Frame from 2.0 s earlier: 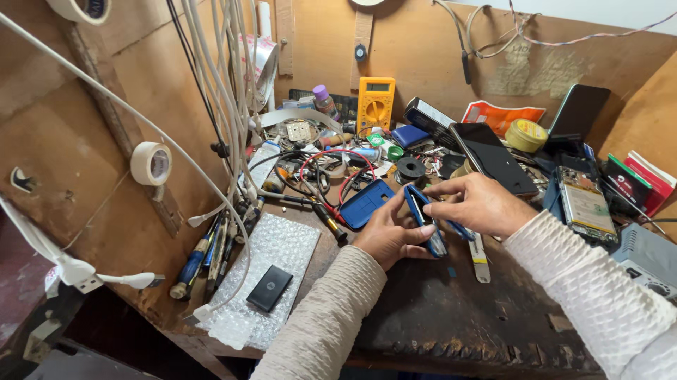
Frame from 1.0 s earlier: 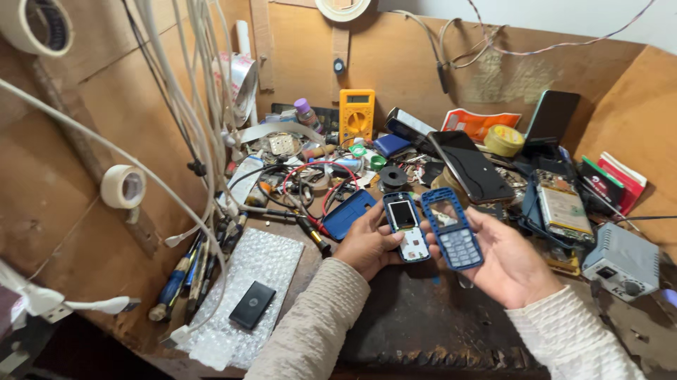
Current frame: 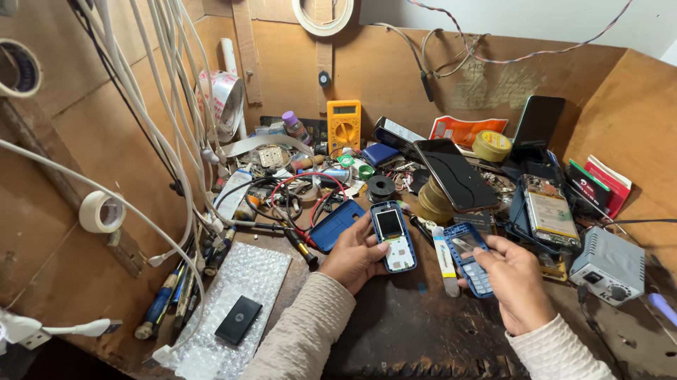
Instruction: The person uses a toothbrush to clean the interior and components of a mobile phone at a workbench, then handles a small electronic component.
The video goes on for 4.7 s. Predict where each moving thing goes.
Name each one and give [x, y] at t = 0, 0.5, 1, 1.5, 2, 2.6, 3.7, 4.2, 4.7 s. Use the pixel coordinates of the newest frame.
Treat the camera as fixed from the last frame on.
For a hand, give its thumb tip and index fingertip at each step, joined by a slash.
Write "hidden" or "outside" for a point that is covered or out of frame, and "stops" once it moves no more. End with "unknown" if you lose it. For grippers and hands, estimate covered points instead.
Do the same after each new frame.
opened phone body with screen and white keypad board: [394, 237] [392, 238] [380, 244] [381, 254] [378, 247] [376, 247] [376, 245] [386, 234] [383, 238]
blue phone front cover with keypad: [472, 260] [475, 247] [476, 233] [471, 239] [465, 246] stops
worn green and white toothbrush: [415, 221] [415, 221] [415, 221] [415, 221] [405, 208] [401, 209] [418, 178] [423, 191] [397, 189]
left hand: [388, 246]/[390, 209] [387, 245]/[390, 215] [378, 242]/[380, 220] [376, 253]/[371, 236] [380, 264]/[361, 227] [380, 270]/[357, 225] [380, 269]/[354, 225] [398, 228]/[381, 201] [405, 229]/[404, 222]
right hand: [477, 248]/[467, 240] [478, 247]/[481, 231] [475, 239]/[485, 228] [433, 228]/[431, 224] [408, 211]/[420, 229] [410, 213]/[416, 214] [409, 178]/[418, 177] [426, 173]/[432, 176] [404, 218]/[400, 211]

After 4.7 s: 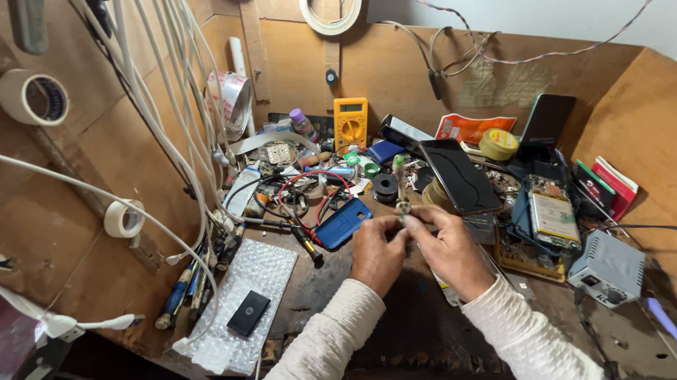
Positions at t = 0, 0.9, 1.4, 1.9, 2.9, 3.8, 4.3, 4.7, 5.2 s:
opened phone body with screen and white keypad board: [385, 239] [380, 246] [377, 245] stops
worn green and white toothbrush: [401, 190] [400, 230] [394, 234] [396, 233] [396, 231] [383, 252] [401, 227] [412, 225] [426, 236]
left hand: [408, 230]/[407, 223] [380, 270]/[340, 217] [379, 271]/[340, 222] [377, 269]/[339, 220] [378, 270]/[336, 222] [374, 275]/[316, 223] [376, 275]/[323, 224] [375, 272]/[328, 226] [377, 273]/[355, 243]
right hand: [406, 220]/[403, 212] [411, 240]/[408, 230] [406, 243]/[405, 230] [407, 242]/[404, 229] [406, 238]/[405, 226] [396, 263]/[393, 246] [412, 234]/[410, 222] [420, 227]/[420, 217] [436, 245]/[437, 231]

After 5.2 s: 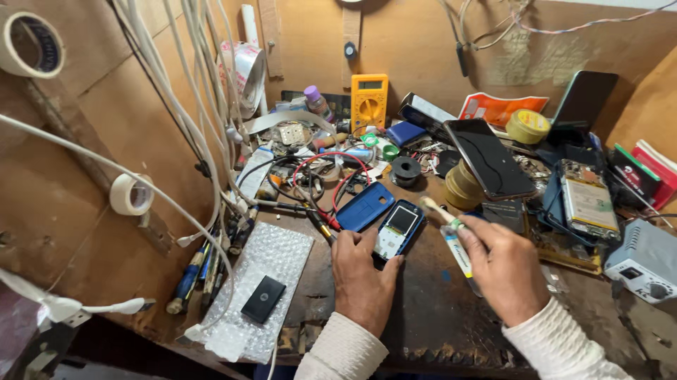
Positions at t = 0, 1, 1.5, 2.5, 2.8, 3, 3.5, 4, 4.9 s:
opened phone body with screen and white keypad board: [397, 230] [397, 232] [398, 231] [400, 232] [411, 236] [411, 236] [411, 236] [411, 236] [410, 247]
blue phone back cover: [364, 207] [364, 207] [364, 207] [364, 207] [364, 207] [378, 206] [390, 201] [519, 254] [532, 259]
worn green and white toothbrush: [453, 223] [449, 228] [452, 226] [471, 254] [471, 262] [472, 269] [487, 266] [514, 251] [495, 264]
left hand: [400, 260]/[376, 229] [400, 261]/[376, 230] [402, 262]/[378, 228] [417, 263]/[377, 253] [384, 233]/[368, 235] [370, 225]/[357, 192] [381, 221]/[361, 201] [479, 239]/[470, 235] [383, 245]/[426, 237]
right hand: [463, 232]/[464, 217] [459, 234]/[460, 222] [461, 235]/[462, 224] [487, 272]/[487, 257] [485, 274]/[485, 260] [483, 280]/[486, 262] [496, 282]/[499, 262] [524, 266]/[529, 253] [513, 277]/[512, 274]

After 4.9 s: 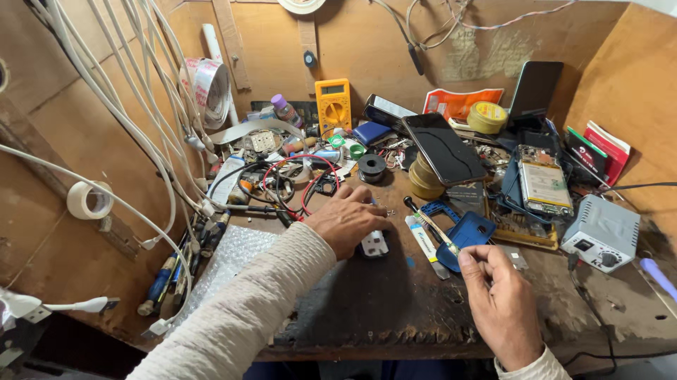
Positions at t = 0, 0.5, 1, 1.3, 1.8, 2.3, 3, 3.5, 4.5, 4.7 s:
opened phone body with screen and white keypad board: [372, 236] [380, 246] [332, 228] [383, 254] [388, 246] [388, 249] [373, 240] [357, 228] [350, 229] [350, 228]
worn green and white toothbrush: [451, 246] [451, 241] [446, 240] [441, 234] [425, 234] [436, 216] [435, 242] [390, 228] [391, 232] [405, 228]
left hand: [350, 238]/[390, 227] [383, 248]/[390, 222] [410, 237]/[397, 208] [407, 223]/[394, 199] [384, 231]/[384, 225] [386, 232]/[388, 223] [352, 259]/[361, 206] [352, 251]/[312, 194] [348, 251]/[304, 193] [347, 252]/[304, 195]
right hand: [465, 256]/[468, 255] [461, 250]/[466, 249] [456, 249]/[462, 248] [449, 240]/[455, 241] [431, 231]/[441, 236] [445, 216]/[452, 220] [446, 243]/[448, 244] [389, 230]/[391, 216] [398, 241]/[398, 224] [413, 236]/[412, 219]

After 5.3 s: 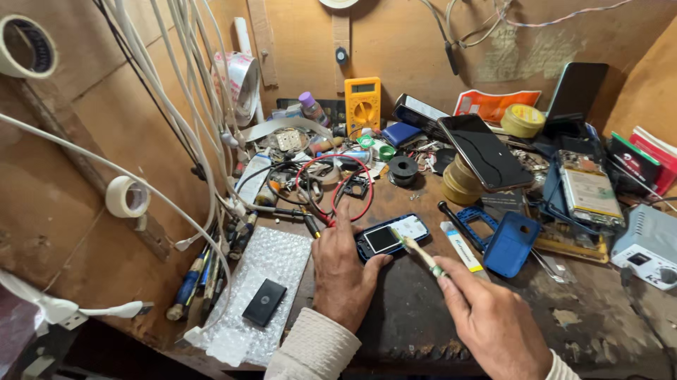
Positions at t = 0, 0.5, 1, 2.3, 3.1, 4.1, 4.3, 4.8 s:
worn green and white toothbrush: [435, 269] [441, 266] [453, 259] [460, 249] [420, 285] [463, 260] [455, 260] [431, 244]
right hand: [444, 280]/[439, 253] [445, 274]/[444, 251] [461, 275]/[462, 255] [463, 254]/[468, 243] [422, 296]/[425, 268] [471, 274]/[472, 259] [457, 269]/[461, 253] [437, 251]/[435, 235]

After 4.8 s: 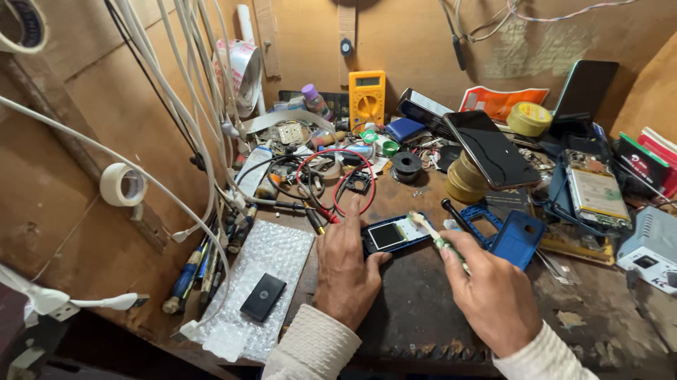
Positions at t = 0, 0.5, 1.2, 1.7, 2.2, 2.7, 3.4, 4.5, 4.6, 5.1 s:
opened phone body with screen and white keypad board: [398, 232] [401, 236] [403, 237] [403, 233] [401, 233] [401, 235] [411, 228] [398, 234] [398, 237] [396, 230]
worn green and white toothbrush: [440, 243] [430, 243] [455, 230] [452, 230] [459, 253] [447, 263] [456, 203] [456, 234] stops
left hand: [387, 256]/[352, 194] [387, 260]/[355, 199] [387, 261]/[355, 199] [389, 258]/[358, 196] [387, 257]/[357, 196] [389, 258]/[357, 197] [382, 239]/[385, 177] [381, 237]/[390, 203] [377, 235]/[389, 209] [391, 252]/[376, 205]
right hand: [446, 250]/[444, 234] [433, 250]/[434, 232] [457, 232]/[460, 224] [456, 238]/[459, 226] [460, 264]/[468, 250] [449, 270]/[453, 249] [461, 211]/[465, 207] [455, 242]/[450, 257] [456, 239]/[451, 248] [449, 239]/[451, 221]

